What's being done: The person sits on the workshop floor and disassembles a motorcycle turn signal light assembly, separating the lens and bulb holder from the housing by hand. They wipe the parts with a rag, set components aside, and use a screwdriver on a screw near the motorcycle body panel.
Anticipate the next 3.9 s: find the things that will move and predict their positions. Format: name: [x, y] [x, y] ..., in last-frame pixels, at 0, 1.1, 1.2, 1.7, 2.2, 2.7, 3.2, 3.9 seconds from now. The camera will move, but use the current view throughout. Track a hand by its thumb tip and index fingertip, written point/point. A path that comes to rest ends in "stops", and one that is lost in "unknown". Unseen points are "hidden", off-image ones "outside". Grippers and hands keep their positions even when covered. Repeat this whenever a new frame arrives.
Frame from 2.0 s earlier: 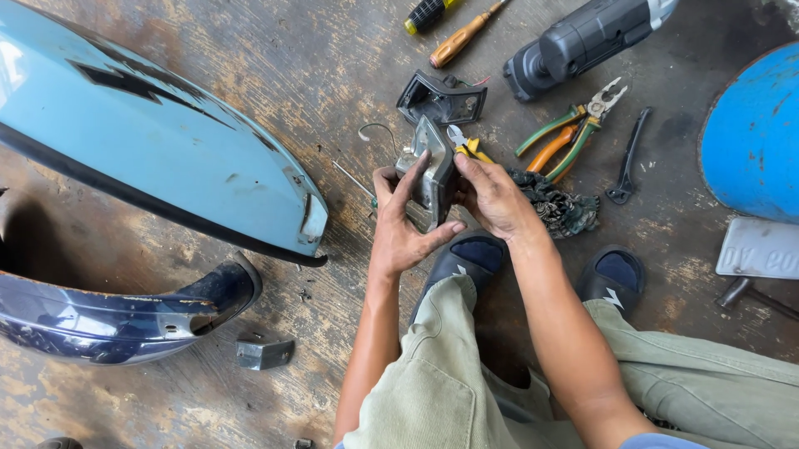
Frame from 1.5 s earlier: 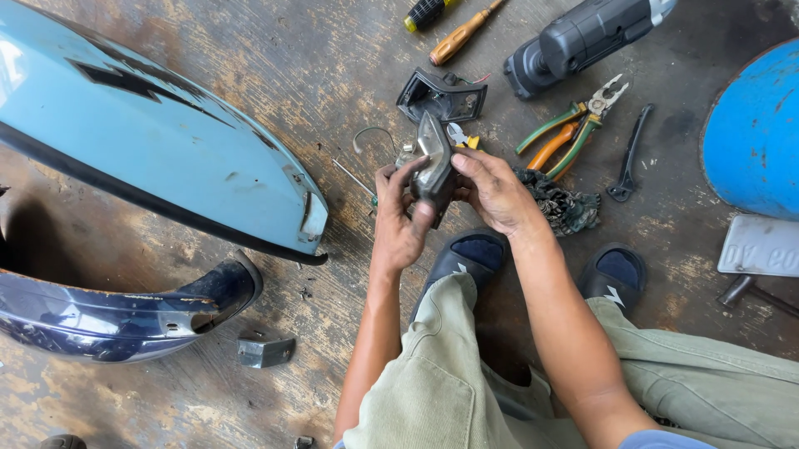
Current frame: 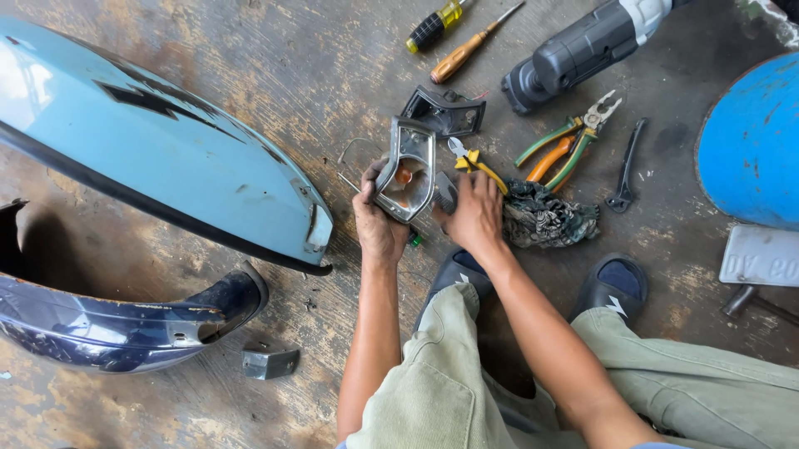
chrome turn signal housing: [406, 171] [441, 177] [446, 177] [455, 177] [460, 169] [458, 171] [593, 166] outside
smoky gray turn signal lens: [446, 192] [452, 237] stops
dirty dark rag: [549, 217] [544, 225] [556, 227] [560, 207] [571, 209] [577, 211] outside hidden
amber light bulb: [403, 177] [439, 187] [447, 191] hidden hidden hidden hidden hidden
left hand: [368, 190]/[379, 169] [411, 179]/[422, 160] [420, 185]/[421, 154] [462, 183]/[438, 164] [472, 182]/[443, 164] [476, 184]/[449, 166] [607, 177]/[578, 122] outside
right hand: [438, 207]/[456, 183] [544, 201]/[554, 205] [553, 191]/[562, 194] [495, 192]/[493, 173] [475, 176]/[484, 174] [484, 167]/[494, 177] [630, 160]/[657, 141] unknown

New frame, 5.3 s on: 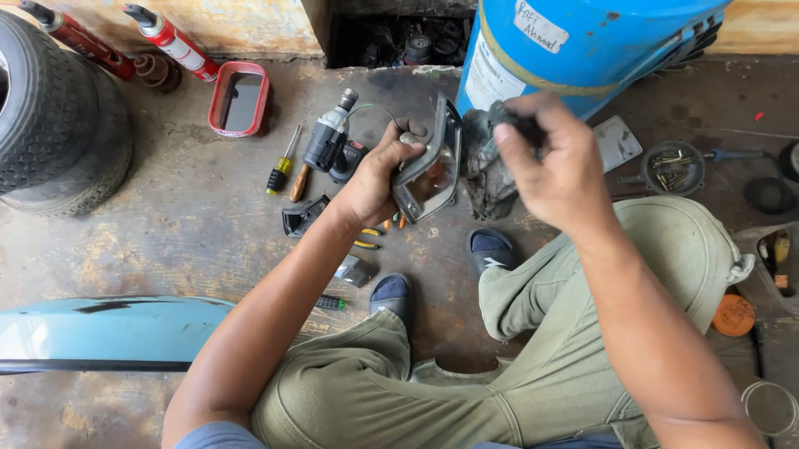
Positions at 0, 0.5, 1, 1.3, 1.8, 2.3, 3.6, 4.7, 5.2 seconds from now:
chrome turn signal housing: [431, 165] [435, 166] [435, 167] [434, 162] [433, 162] [430, 162] [422, 162] [436, 157] [433, 125]
dirty dark rag: [492, 160] [461, 193] [453, 198] [441, 202] [435, 208] [466, 182] [482, 180] [458, 197] [449, 206]
left hand: [420, 142]/[420, 126] [435, 155]/[422, 129] [441, 156]/[430, 135] [438, 153]/[425, 135] [440, 157]/[425, 139] [431, 152]/[427, 120] [397, 146]/[413, 122] [430, 141]/[430, 138] [435, 124]/[419, 94]
right hand: [495, 130]/[496, 116] [464, 168]/[455, 160] [463, 174]/[453, 167] [448, 190]/[440, 179] [441, 198]/[433, 185] [506, 151]/[501, 146] [487, 145]/[490, 122] [468, 160]/[460, 146] [453, 179]/[444, 168]

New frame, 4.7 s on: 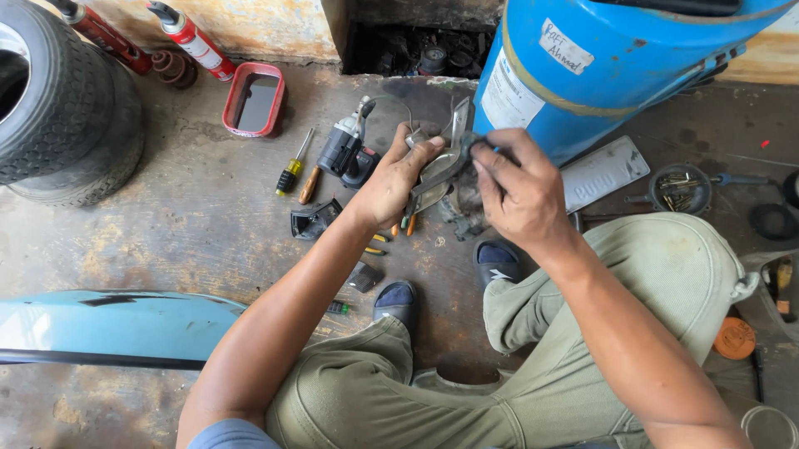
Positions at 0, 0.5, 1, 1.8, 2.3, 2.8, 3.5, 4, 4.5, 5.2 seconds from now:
chrome turn signal housing: [443, 160] [442, 127] [431, 129] [426, 142] [450, 142] [451, 144] [445, 143] [431, 139] [421, 137] [425, 149]
dirty dark rag: [466, 200] [456, 209] [465, 185] [456, 201] [466, 206] [461, 212] [446, 208] [503, 189] [484, 146] [526, 202]
left hand: [438, 143]/[436, 141] [445, 126]/[428, 97] [441, 129]/[410, 86] [467, 170]/[396, 101] [460, 182]/[422, 110] [454, 185]/[426, 104] [455, 184]/[421, 108] [453, 170]/[400, 98] [404, 120]/[426, 132] [401, 121]/[435, 130]
right hand: [477, 163]/[469, 149] [460, 182]/[451, 170] [497, 144]/[496, 134] [466, 163]/[465, 158] [481, 164]/[454, 149] [470, 171]/[441, 157] [460, 167]/[446, 156] [551, 148]/[522, 132] [532, 144]/[512, 123] [530, 149]/[520, 146]

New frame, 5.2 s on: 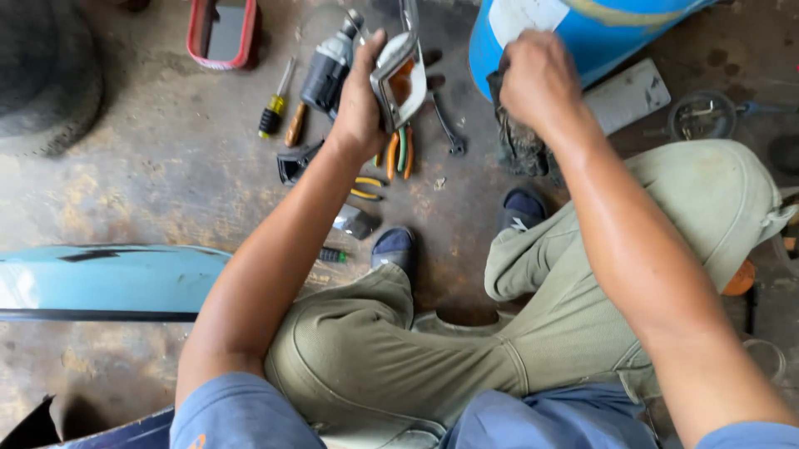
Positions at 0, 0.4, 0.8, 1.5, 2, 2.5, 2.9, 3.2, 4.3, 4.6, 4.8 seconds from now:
chrome turn signal housing: [401, 72] [397, 70] [398, 69] [407, 74] [408, 64] [408, 61] [414, 64] [413, 60] [376, 103] stops
dirty dark rag: [519, 131] [501, 133] stops
amber light bulb: [403, 72] [401, 68] [410, 63] [445, 62] [440, 59] [427, 62] hidden hidden [380, 109] stops
left hand: [369, 38]/[412, 48] [365, 40]/[407, 56] [371, 36]/[408, 61] [383, 39]/[423, 57] [381, 34]/[424, 48] [380, 29]/[422, 51] [387, 36]/[419, 53] [386, 35]/[415, 50] [362, 67]/[367, 89] [357, 68]/[357, 95] [360, 68]/[361, 97]
right hand: [524, 66]/[513, 63] [462, 60]/[462, 60] [401, 77]/[423, 60] [435, 79]/[446, 50] [442, 83]/[444, 47] [427, 78]/[436, 54] [422, 75]/[426, 54] [420, 66]/[436, 50] [443, 195]/[436, 191] [433, 182]/[438, 173] [422, 127]/[428, 115]

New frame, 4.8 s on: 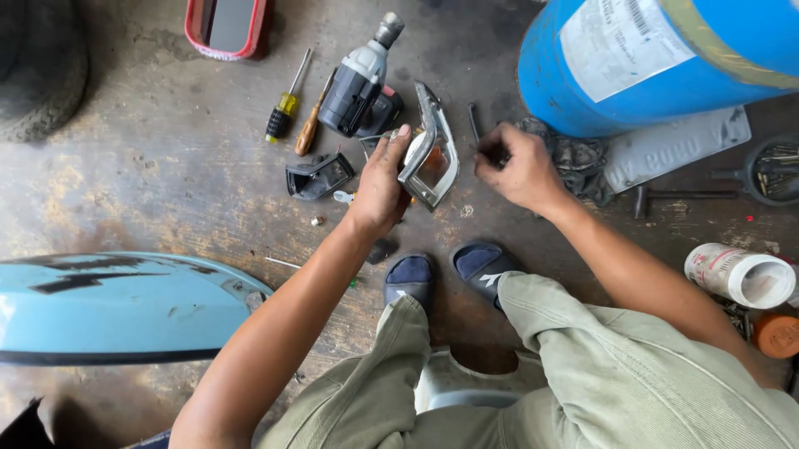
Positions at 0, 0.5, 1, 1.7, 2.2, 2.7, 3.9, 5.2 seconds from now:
chrome turn signal housing: [429, 151] [438, 172] [439, 180] [438, 181] [442, 184] [444, 177] [442, 190] [466, 210]
amber light bulb: [433, 158] [437, 173] [437, 181] [437, 181] [442, 186] [447, 184] [444, 195] hidden
small metal screw: hidden [485, 141] [480, 144] [476, 146] [467, 147] [468, 142] [466, 145] hidden
left hand: [410, 120]/[400, 131] [407, 142]/[430, 163] [404, 151]/[430, 173] [406, 157]/[430, 167] [416, 155]/[435, 170] [414, 156]/[425, 163] [423, 158]/[436, 173] [450, 208]/[436, 188]
right hand: [471, 163]/[479, 149] [493, 148]/[502, 145] [490, 148]/[496, 141] [485, 148]/[494, 144] [481, 147]/[487, 146] [478, 147]/[487, 143] [474, 150]/[483, 146] [488, 189]/[466, 176]

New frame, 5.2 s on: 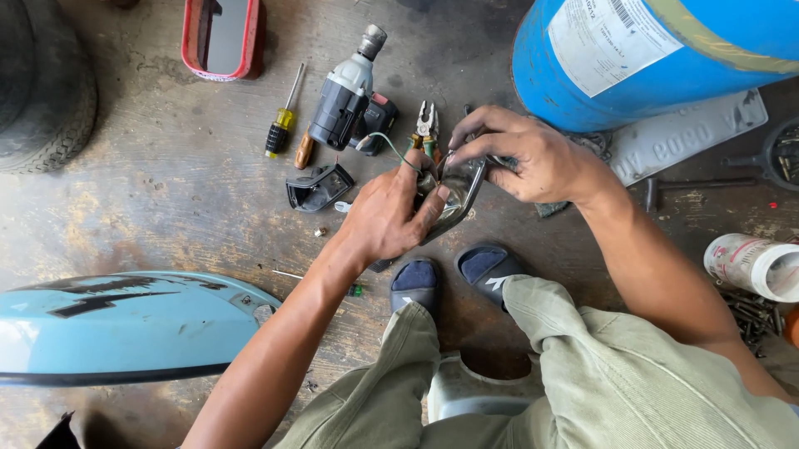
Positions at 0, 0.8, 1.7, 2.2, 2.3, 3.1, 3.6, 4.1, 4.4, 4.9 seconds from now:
chrome turn signal housing: [454, 193] [440, 172] [427, 130] [438, 143] [438, 143] [439, 149] [438, 154] [434, 159] [445, 157] [454, 154]
amber light bulb: hidden [444, 171] [430, 128] [437, 141] [438, 140] [449, 150] [448, 156] [446, 161] hidden hidden
left hand: [438, 192]/[424, 174] [395, 145]/[435, 167] [369, 112]/[422, 98] [386, 126]/[429, 117] [390, 126]/[429, 114] [411, 147]/[413, 120] [410, 151]/[415, 130] [401, 149]/[412, 133] [411, 164]/[400, 133] [406, 159]/[412, 148]
right hand: [476, 173]/[452, 160] [484, 158]/[469, 125] [470, 110]/[477, 62] [492, 102]/[499, 79] [485, 118]/[488, 102] [437, 164]/[461, 146] [439, 168]/[459, 149] [439, 174]/[457, 155] [450, 169]/[462, 156] [464, 171]/[472, 149]

